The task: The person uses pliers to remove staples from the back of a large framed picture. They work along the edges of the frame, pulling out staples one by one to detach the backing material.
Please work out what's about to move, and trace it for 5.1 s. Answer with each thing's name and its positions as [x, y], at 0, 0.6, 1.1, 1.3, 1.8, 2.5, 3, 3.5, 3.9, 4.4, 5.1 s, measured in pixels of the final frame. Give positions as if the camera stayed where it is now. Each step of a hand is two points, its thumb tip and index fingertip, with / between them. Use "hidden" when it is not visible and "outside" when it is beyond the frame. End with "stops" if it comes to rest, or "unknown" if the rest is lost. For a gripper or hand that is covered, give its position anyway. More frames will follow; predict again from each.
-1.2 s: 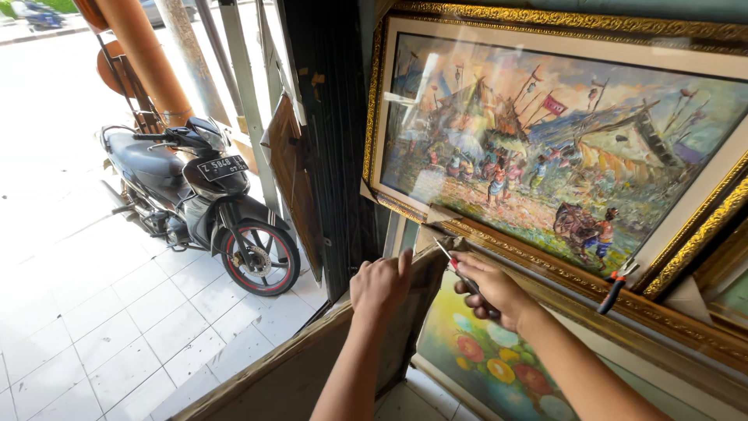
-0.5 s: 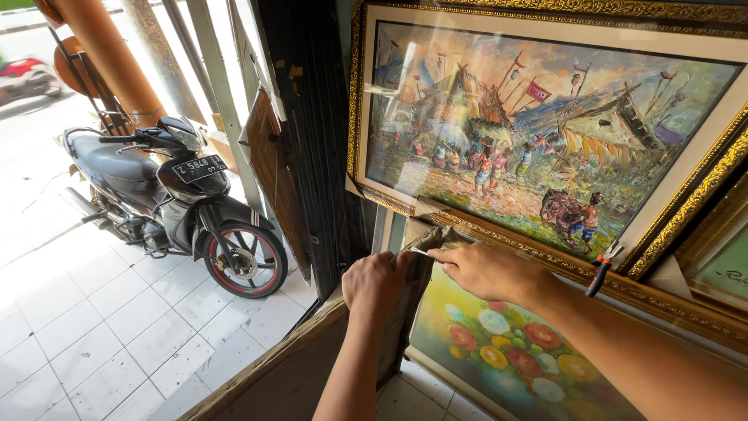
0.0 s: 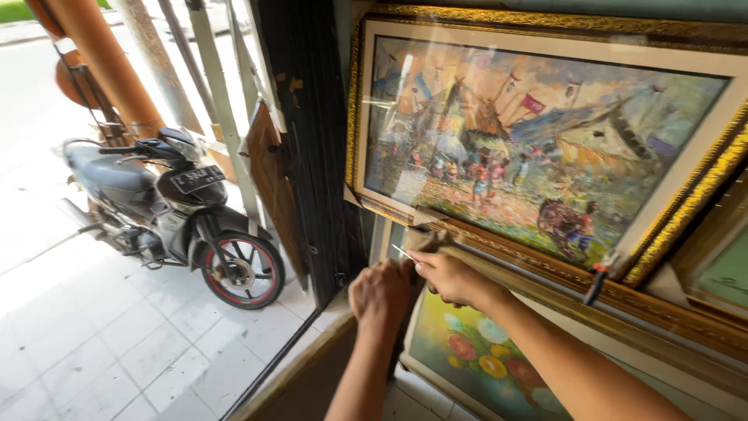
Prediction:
screwdriver with red and black handle: [418, 263] [428, 258] [415, 259] [413, 256] [422, 260] [412, 259] [405, 254] [389, 257] [395, 258] [397, 266] [391, 282]
large wooden frame with brown canvas backing: [320, 374] [314, 371] [307, 360] [305, 359] [294, 368] [289, 387] [288, 376] [286, 371] [282, 372] [271, 405] [265, 411]
left hand: [408, 263]/[394, 276] [403, 261]/[387, 271] [392, 251]/[377, 264] [392, 251]/[378, 264] [377, 254]/[367, 260] [382, 264]/[369, 280] [377, 259]/[365, 276] [369, 251]/[357, 267] [370, 252]/[359, 265] [361, 272]/[353, 296] [364, 287]/[351, 293]
right hand: [422, 267]/[411, 257] [434, 265]/[421, 258] [420, 264]/[411, 254] [416, 266]/[406, 256] [427, 265]/[416, 253] [418, 263]/[403, 257] [412, 258]/[398, 253] [392, 265]/[386, 255] [395, 254]/[390, 247] [405, 268]/[388, 260] [399, 288]/[384, 278]

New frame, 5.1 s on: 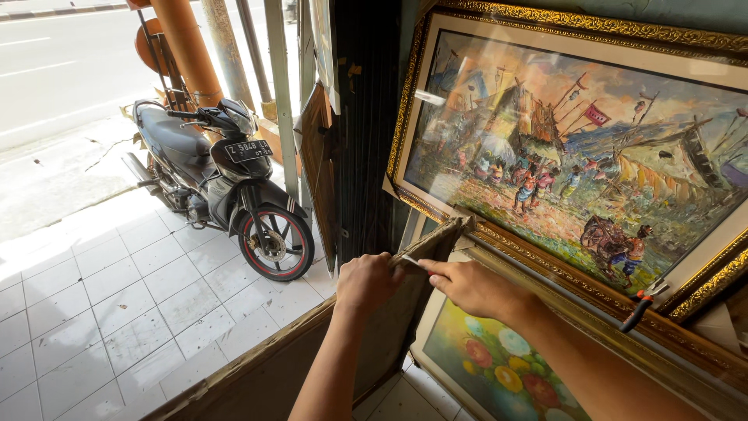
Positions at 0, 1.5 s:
left hand: [400, 269]/[386, 274] [391, 259]/[379, 260]

